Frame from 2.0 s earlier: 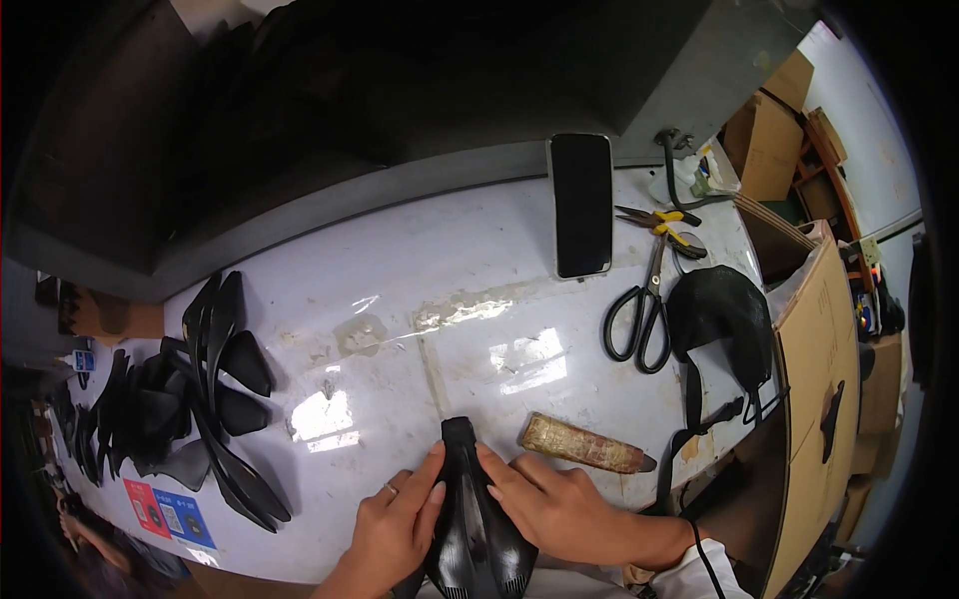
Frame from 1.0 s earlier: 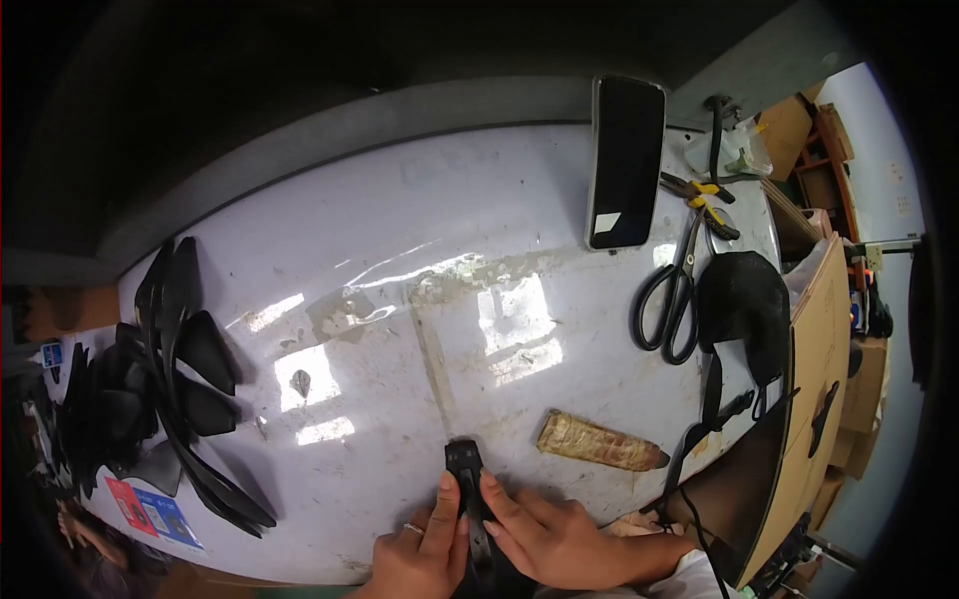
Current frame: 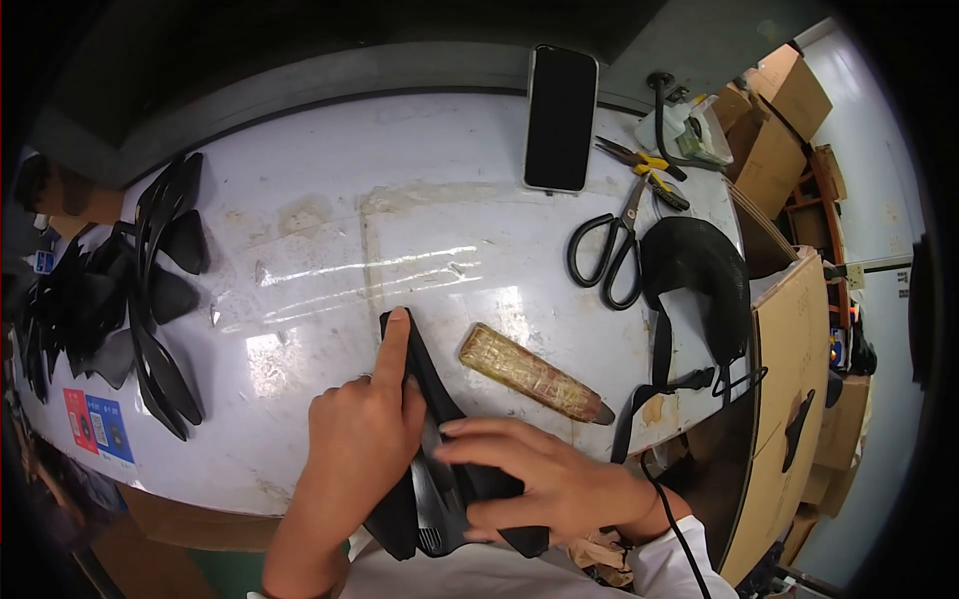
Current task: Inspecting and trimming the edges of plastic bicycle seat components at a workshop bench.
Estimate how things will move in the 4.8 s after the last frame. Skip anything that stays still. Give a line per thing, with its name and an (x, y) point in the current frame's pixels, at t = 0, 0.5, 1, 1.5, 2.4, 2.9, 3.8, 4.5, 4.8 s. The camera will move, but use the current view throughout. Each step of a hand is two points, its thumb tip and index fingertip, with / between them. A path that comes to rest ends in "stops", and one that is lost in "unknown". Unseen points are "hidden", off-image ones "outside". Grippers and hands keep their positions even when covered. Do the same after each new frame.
black plastic bicycle seat shell: (447, 449) (450, 457) (448, 451) (447, 452) (435, 459) (432, 449) (422, 539) stops
left hand: (409, 388)/(401, 314) (415, 387)/(404, 314) (421, 393)/(403, 315) (414, 442)/(410, 352) (450, 568)/(435, 507) (446, 563)/(415, 480) (353, 492)/(381, 483) (396, 538)/(410, 524) (397, 558)/(408, 528)
right hand: (491, 543)/(491, 519) (504, 549)/(490, 466) (494, 546)/(489, 469) (502, 530)/(486, 466) (489, 530)/(477, 466) (490, 532)/(476, 466) outside/(482, 552) outside/(486, 568) (518, 597)/(484, 567)

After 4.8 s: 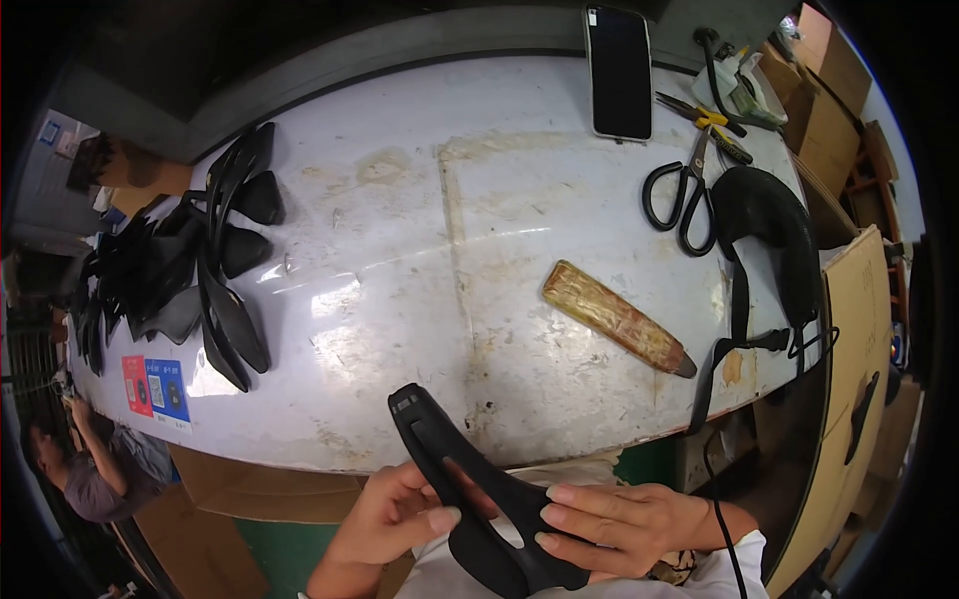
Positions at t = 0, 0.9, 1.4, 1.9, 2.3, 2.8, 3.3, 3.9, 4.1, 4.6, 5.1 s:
black plastic bicycle seat shell: (484, 502) (481, 506) (499, 515) (548, 524) (554, 525) (550, 525) (588, 445) (527, 493) (527, 497) (537, 508) (527, 492)
trimming knife with tape-wrapped handle: (617, 319) (617, 319) (617, 319) (617, 319) (617, 319) (617, 319) (617, 319) (617, 319) (617, 319) (617, 319) (621, 297)
left hand: (456, 515)/(471, 481) (462, 522)/(479, 505) (483, 522)/(489, 519) (533, 560)/(542, 539) (542, 563)/(547, 544) (539, 563)/(539, 555) (463, 528)/(509, 463) (514, 483)/(501, 411) (525, 502)/(516, 425) (541, 491)/(516, 458) (554, 468)/(558, 432)
right hand: (580, 566)/(548, 529) (570, 585)/(547, 540) (601, 559)/(563, 509) (579, 453)/(538, 458) (572, 473)/(542, 477) (563, 526)/(548, 526) (603, 496)/(588, 473) (562, 451)/(543, 381) (560, 461)/(557, 376) (557, 457)/(557, 467) (630, 338)/(647, 288)

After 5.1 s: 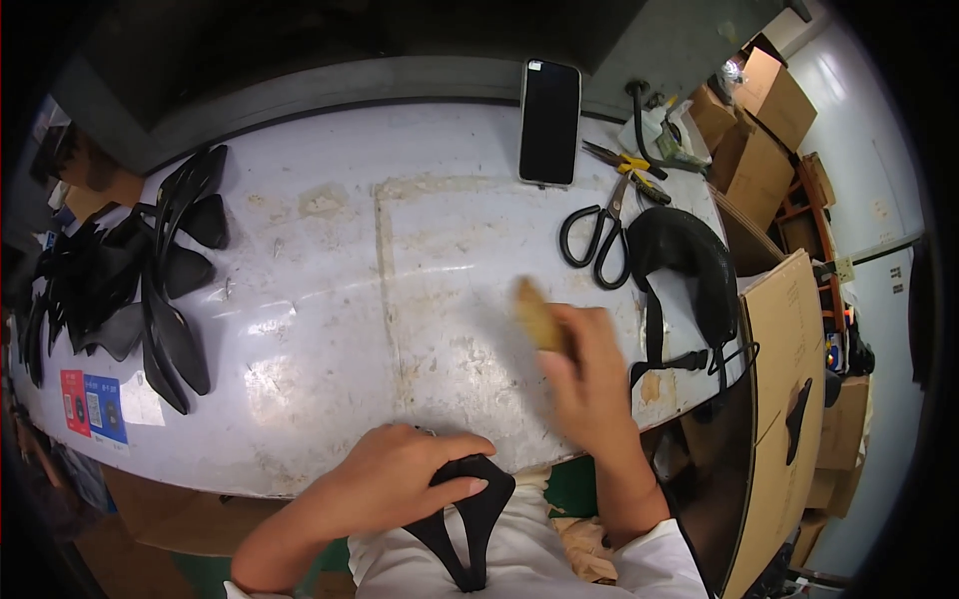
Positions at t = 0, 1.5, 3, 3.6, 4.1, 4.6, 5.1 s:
black plastic bicycle seat shell: (465, 512) (482, 505) (478, 506) (427, 445) (508, 474) (514, 483) (519, 478)
trimming knife with tape-wrapped handle: (545, 329) hidden (628, 505) (662, 489) (565, 559) (594, 527) (575, 537)
left hand: (488, 488)/(490, 456) (479, 492)/(504, 463) (477, 494)/(488, 471) (346, 478)/(317, 434) (484, 517)/(488, 483) (497, 530)/(500, 498) (482, 528)/(476, 507)
right hand: (554, 366)/(570, 321) (560, 579)/(553, 552) (591, 533)/(564, 529) (627, 491)/(610, 461) outside outside outside

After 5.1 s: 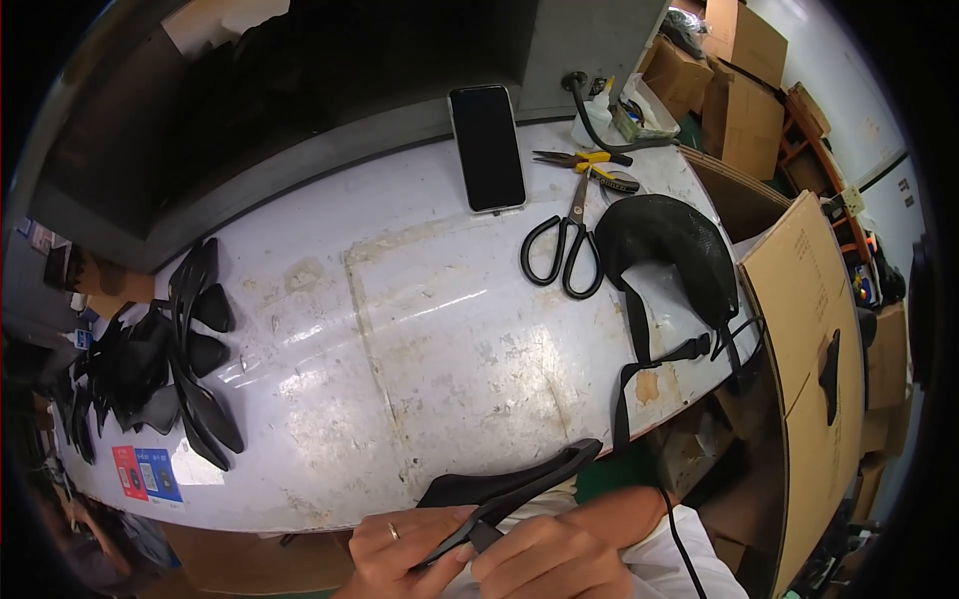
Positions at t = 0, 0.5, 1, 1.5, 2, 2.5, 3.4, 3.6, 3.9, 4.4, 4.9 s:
black plastic bicycle seat shell: (494, 497) (491, 500) (439, 492) (435, 494) (438, 496) (442, 492) (441, 484) (445, 489) (440, 489) (445, 489) (427, 496)
trimming knife with tape-wrapped handle: (509, 554) (498, 570) (475, 577) (447, 568) (458, 566) (569, 565) (559, 543) (487, 545) (437, 539) (548, 554) (586, 537)
left hand: (464, 544)/(457, 526) (462, 550)/(462, 526) (427, 557)/(426, 514) (433, 559)/(438, 510) (426, 567)/(440, 514) (427, 558)/(436, 507) (423, 515)/(386, 497) (421, 519)/(389, 505) (400, 522)/(395, 507) (415, 520)/(395, 504) (512, 485)/(470, 490)
right hand: outside outside outside outside outside outside (515, 552)/(514, 544) (462, 593)/(461, 581) outside (520, 585)/(515, 570) (554, 551)/(541, 543)

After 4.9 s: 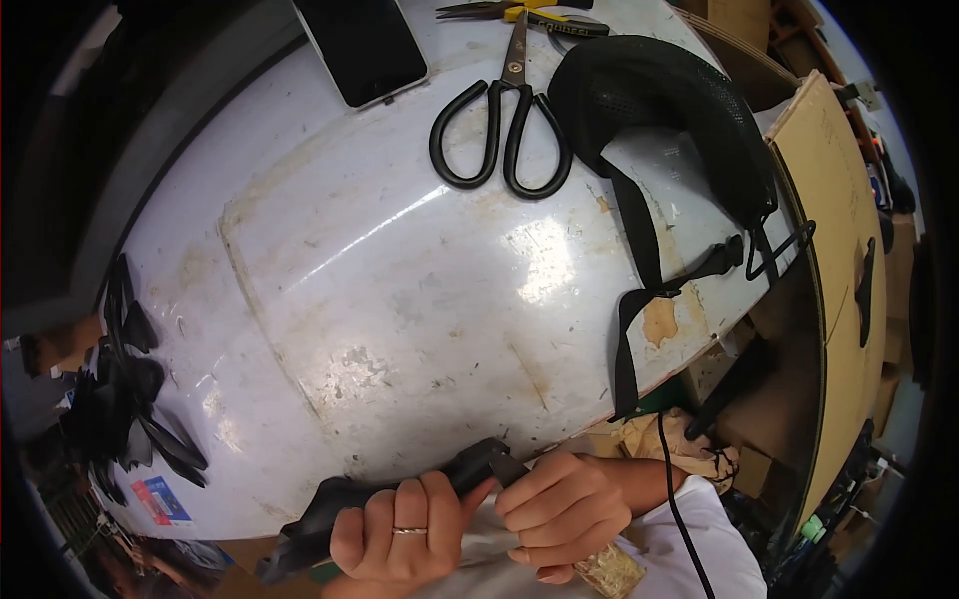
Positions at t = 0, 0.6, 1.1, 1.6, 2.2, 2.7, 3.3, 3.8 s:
black plastic bicycle seat shell: (375, 506) (367, 542) (335, 547) (332, 543) (381, 478) (435, 512) (448, 522) (438, 521)
trimming knife with tape-wrapped handle: (581, 542) (574, 552) outside outside (573, 509) (483, 586) outside outside
left hand: (483, 476)/(429, 490) (433, 555)/(359, 542) (365, 573)/(308, 567) (332, 562)/(291, 555) (249, 538)/(234, 474) (394, 503)/(385, 474) (433, 520)/(424, 481) (431, 523)/(421, 491)
right hand: (539, 564)/(526, 548) (467, 557)/(440, 525) (411, 574)/(410, 534) (406, 587)/(420, 565) (496, 512)/(512, 478) outside outside outside

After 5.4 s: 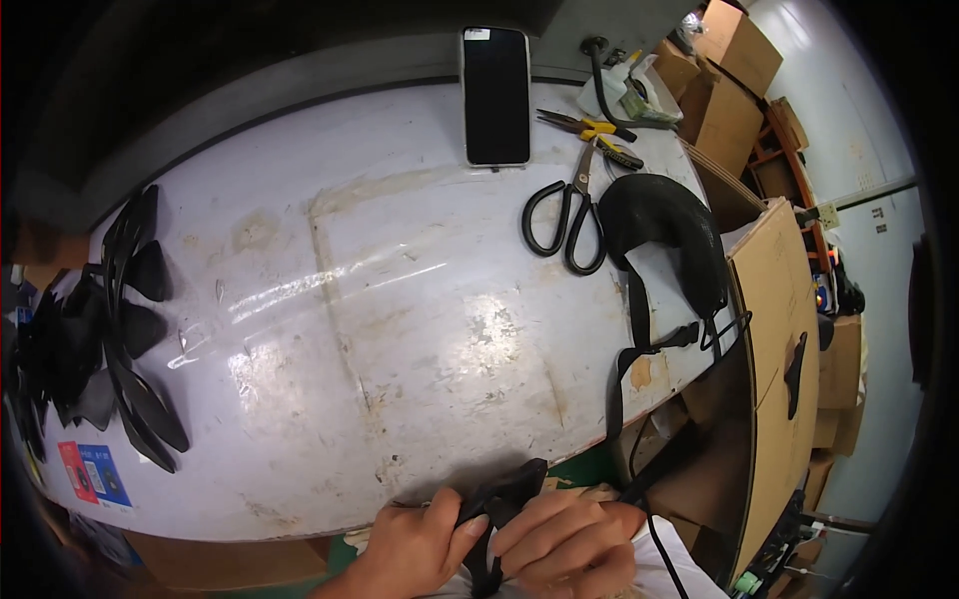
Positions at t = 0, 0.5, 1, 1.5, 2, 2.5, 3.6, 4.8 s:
black plastic bicycle seat shell: (491, 517) (498, 532) (506, 529) (510, 529) (505, 526) (474, 514) (519, 497) (473, 516)
trimming knife with tape-wrapped handle: (566, 581) (598, 579) (550, 579) (573, 555) (597, 530) (619, 502) (627, 530) (548, 589)
left hand: (472, 524)/(452, 510) (503, 550)/(494, 527) (499, 552)/(479, 541) (490, 554)/(469, 550) (488, 551)/(472, 542) (486, 564)/(491, 532) (535, 555)/(532, 496) (492, 564)/(485, 508)
right hand: outside/(549, 598) (534, 598)/(556, 580) outside outside outside (544, 552)/(518, 495) (542, 560)/(563, 504) outside

